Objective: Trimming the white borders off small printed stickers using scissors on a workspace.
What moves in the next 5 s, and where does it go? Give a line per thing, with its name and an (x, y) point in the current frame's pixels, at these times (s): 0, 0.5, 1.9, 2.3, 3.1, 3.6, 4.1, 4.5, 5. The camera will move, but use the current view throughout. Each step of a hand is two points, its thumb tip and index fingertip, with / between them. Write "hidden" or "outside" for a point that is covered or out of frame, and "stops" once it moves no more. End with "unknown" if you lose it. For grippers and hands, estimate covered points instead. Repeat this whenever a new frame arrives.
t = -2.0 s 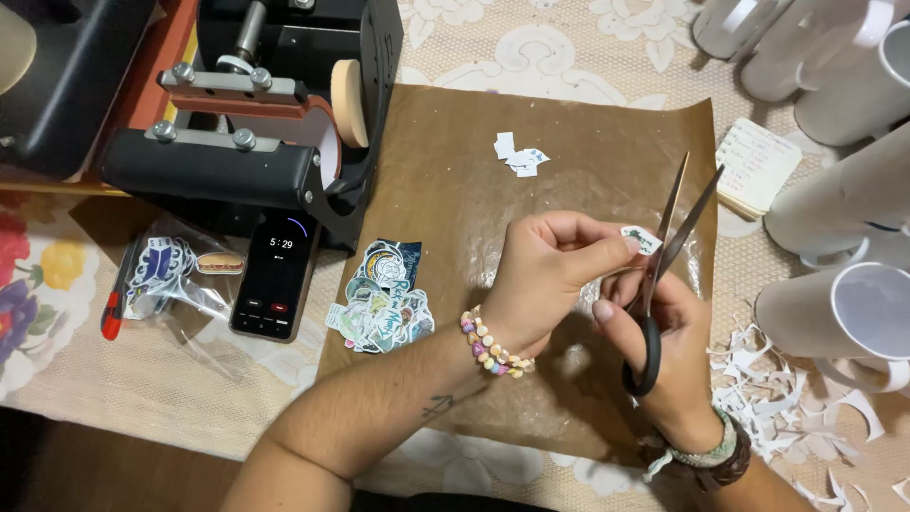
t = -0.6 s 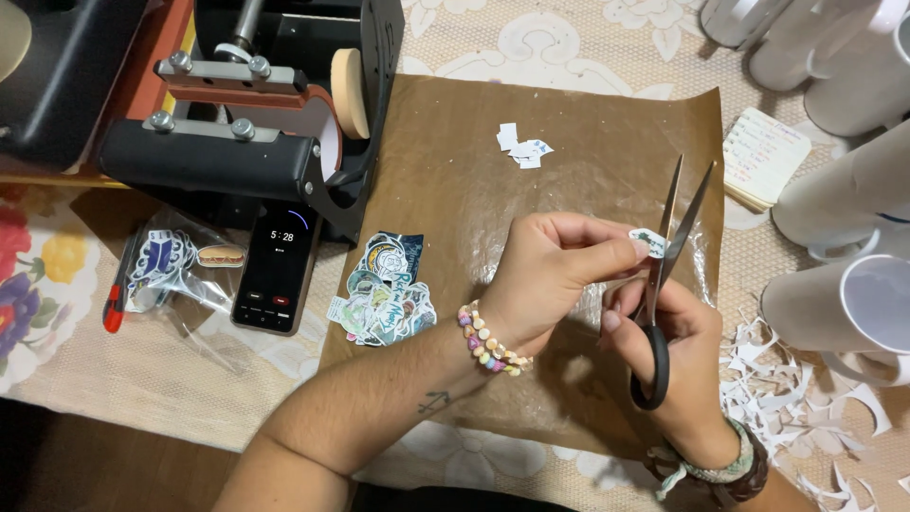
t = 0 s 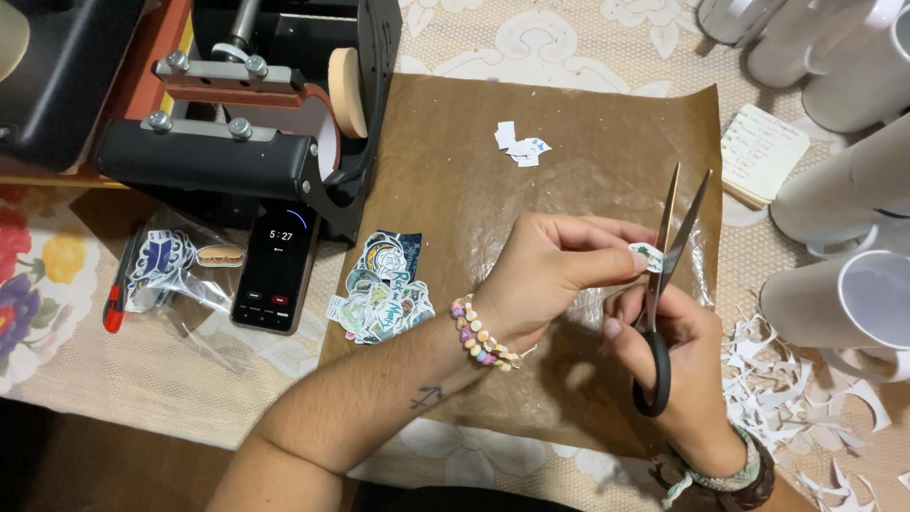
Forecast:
black-handled scissors: (655, 289) (659, 302) (650, 330) (653, 328) (669, 324) (671, 294) (631, 231) (608, 225) (651, 357)
small white sticker with dark print: (647, 257) (645, 271) (636, 295) (641, 293) (634, 293) (561, 297) (512, 299) stops
left hand: (639, 263)/(642, 264) (636, 275)/(635, 277) (624, 295)/(621, 297) (633, 297)/(635, 293) (629, 291)/(627, 295) (504, 314)/(502, 318) (502, 291)/(502, 303) (502, 291)/(505, 295) (498, 278)/(501, 291)
right hand: (606, 320)/(627, 335) (608, 335)/(633, 346) (610, 368)/(636, 377) (613, 366)/(637, 376) (625, 363)/(643, 376) (631, 319)/(624, 325) (609, 235)/(592, 251) (588, 226)/(573, 247) (639, 394)/(662, 413)

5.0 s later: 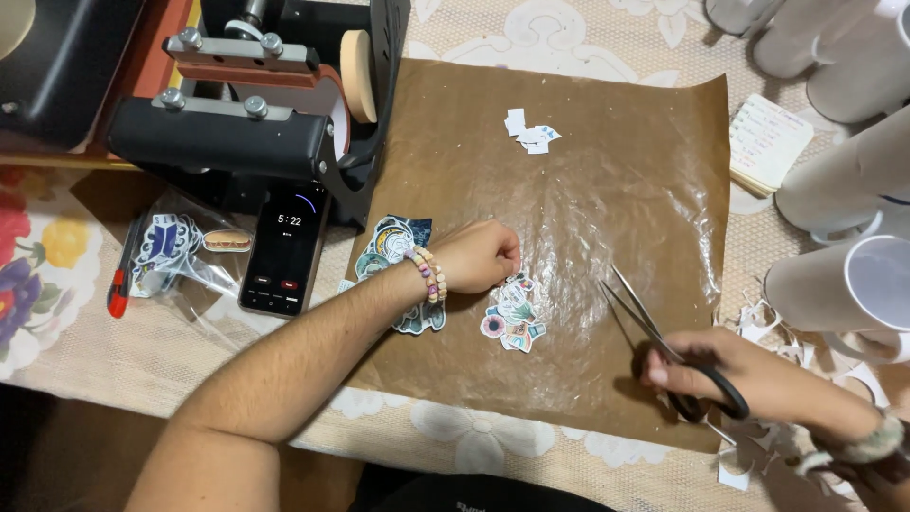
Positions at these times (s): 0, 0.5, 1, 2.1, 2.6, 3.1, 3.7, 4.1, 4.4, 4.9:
black-handled scissors: (658, 338) (571, 349) (587, 336) (642, 277) (681, 278) (689, 278) (687, 274) (667, 286) (652, 298) (693, 290)
small sticker with green leaf print: hidden hidden hidden hidden (608, 237) (618, 279) (619, 286) (627, 263) (665, 260) (655, 266)
left hand: (506, 263)/(508, 276) (501, 275)/(507, 279) (516, 209)/(516, 214) (526, 136)/(525, 154) (598, 238)/(593, 229) (607, 292)/(605, 281) (613, 289)/(611, 283) (621, 265)/(620, 261) (656, 268)/(655, 269) (651, 276)/(647, 271)
right hand: (647, 375)/(669, 393) (558, 383)/(586, 411) (570, 364)/(589, 401) (600, 299)/(599, 305) (618, 284)/(637, 276) (628, 282)/(650, 282) (627, 282)/(660, 267) (609, 313)/(632, 296) (605, 322)/(621, 329) (649, 299)/(650, 295)

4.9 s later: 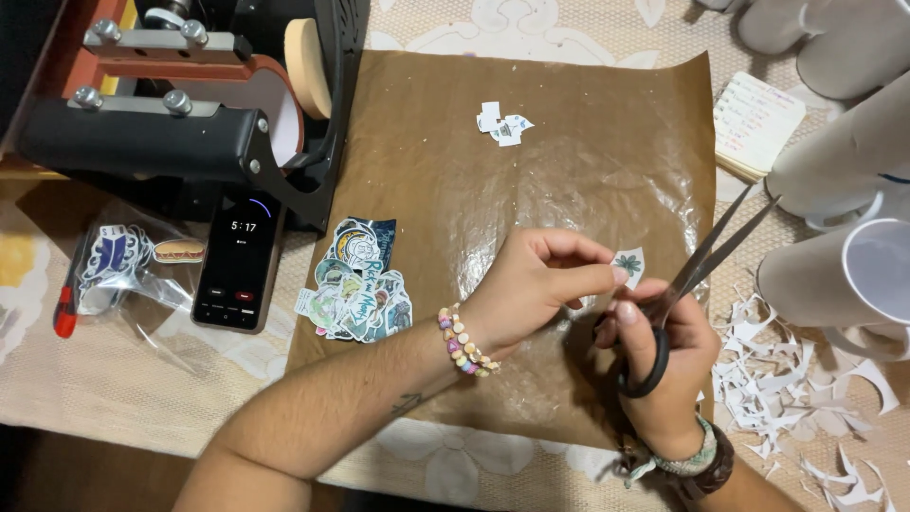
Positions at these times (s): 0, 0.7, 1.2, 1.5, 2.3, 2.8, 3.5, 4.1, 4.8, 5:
black-handled scissors: (673, 292) (656, 300) (629, 307) (628, 306) (629, 305) (626, 307) (621, 310) (626, 305) (623, 304) (621, 311)
small sticker with green leaf print: (628, 266) (634, 281) (631, 280) (631, 281) (628, 283) (621, 282) (614, 286) (621, 282) (617, 277) (610, 288)
left hand: (624, 278)/(620, 272) (626, 282)/(625, 281) (626, 277)/(623, 295) (626, 280)/(623, 295) (624, 283)/(624, 293) (621, 284)/(608, 303) (611, 286)/(607, 291) (623, 284)/(624, 293) (618, 277)/(619, 284) (613, 287)/(606, 301)
right hand: (624, 303)/(628, 298) (603, 317)/(617, 330) (579, 329)/(598, 339) (581, 327)/(600, 335) (581, 324)/(600, 336) (576, 329)/(597, 341) (577, 339)/(594, 343) (582, 328)/(600, 340) (578, 334)/(596, 345) (575, 338)/(596, 347)

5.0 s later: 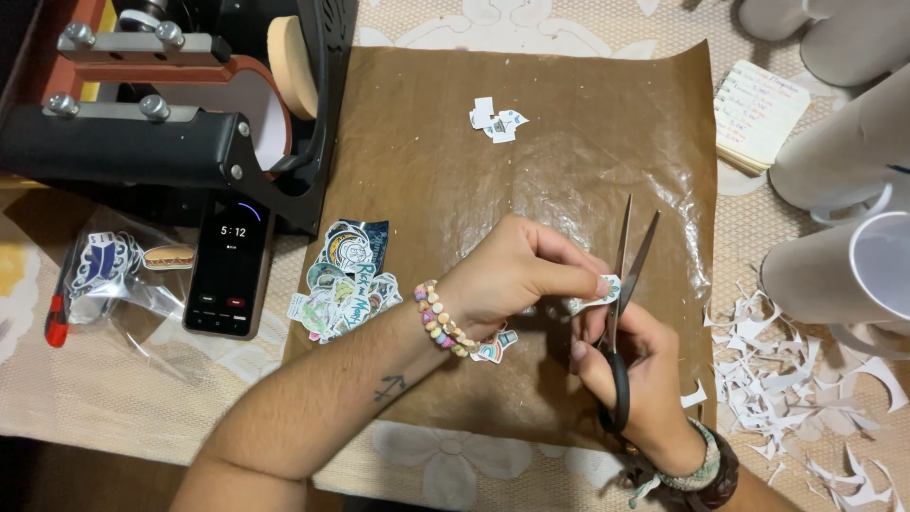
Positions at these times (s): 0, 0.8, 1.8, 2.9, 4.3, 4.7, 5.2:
black-handled scissors: (619, 311) (588, 327) (618, 309) (625, 305) (626, 305) (624, 306) (708, 323)
small sticker with green leaf print: (606, 290) (572, 297) (608, 284) (615, 279) (617, 275) stops
left hand: (609, 289)/(602, 303) (567, 296)/(565, 296) (608, 278)/(606, 274) (613, 274)/(610, 281) (618, 272)/(623, 269) (613, 272)/(611, 266) (610, 275)/(618, 261)
right hand: (572, 341)/(593, 350) (557, 364)/(577, 371) (575, 343)/(596, 349) (578, 337)/(598, 348) (576, 337)/(597, 348) (577, 336)/(597, 350) (667, 329)/(671, 321)

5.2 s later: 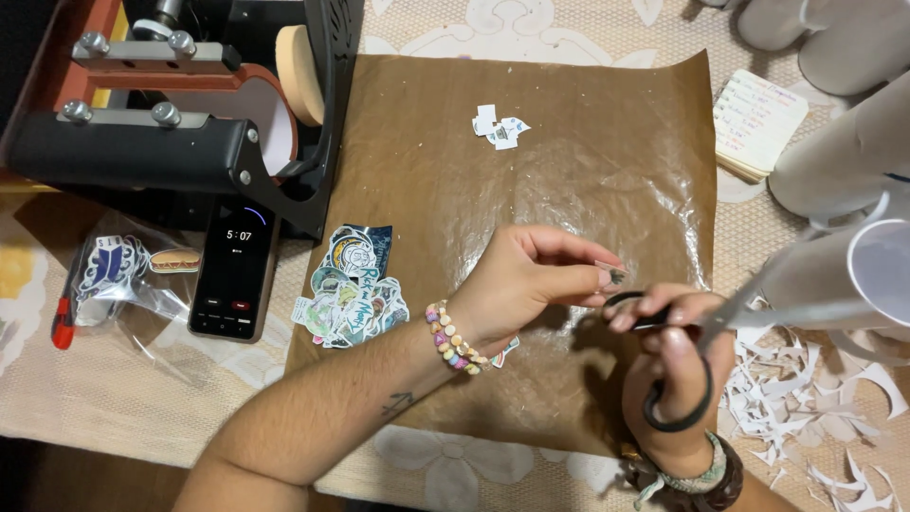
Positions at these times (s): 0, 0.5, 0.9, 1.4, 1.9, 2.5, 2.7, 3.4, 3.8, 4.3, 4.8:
black-handled scissors: (707, 327) (620, 310) (621, 311) (624, 309) (622, 307) (617, 309) (625, 307) (630, 308) (629, 308) (625, 310) (618, 310)
left hand: (610, 279)/(618, 265) (609, 278)/(611, 242) (613, 284)/(608, 247) (615, 289)/(606, 256) (610, 289)/(605, 253) (605, 269)/(597, 227) (609, 268)/(601, 237) (619, 282)/(614, 300) (620, 285)/(611, 308) (618, 279)/(614, 288) (611, 274)/(610, 273)
right hand: (666, 332)/(671, 324) (571, 340)/(590, 347) (569, 337)/(595, 348) (573, 335)/(595, 349) (574, 336)/(597, 349) (573, 344)/(593, 353) (581, 337)/(599, 348) (579, 334)/(601, 348) (580, 335)/(606, 349) (579, 339)/(602, 353) (576, 344)/(596, 355)

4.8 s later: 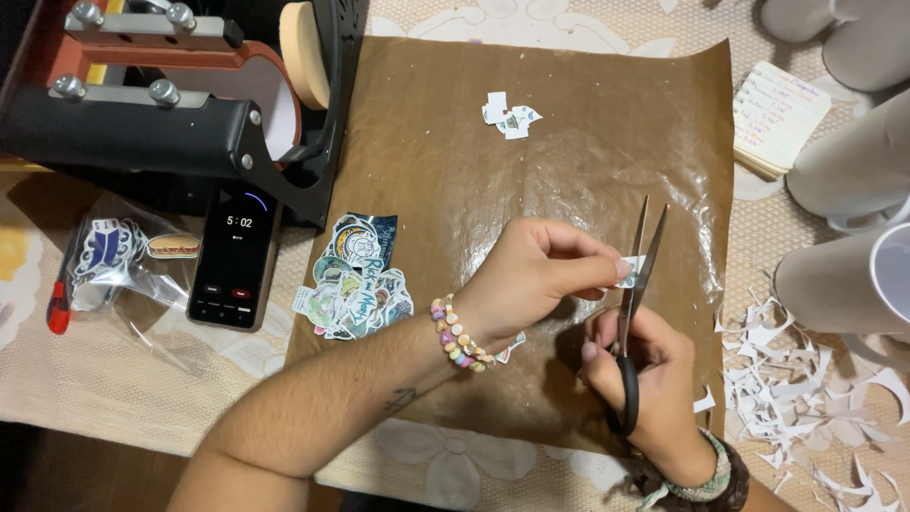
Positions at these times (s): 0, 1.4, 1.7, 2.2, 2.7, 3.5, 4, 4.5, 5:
small sticker with green leaf print: (630, 272) (637, 281) (638, 280) (635, 273) (637, 270) (638, 282) (627, 282) (627, 288) (636, 291)
left hand: (625, 271)/(624, 271) (636, 287)/(631, 308) (635, 287)/(628, 310) (627, 273)/(626, 268) (631, 269)/(630, 264) (633, 286)/(635, 295) (622, 285)/(623, 277) (619, 287)/(618, 287) (631, 300)/(621, 319)

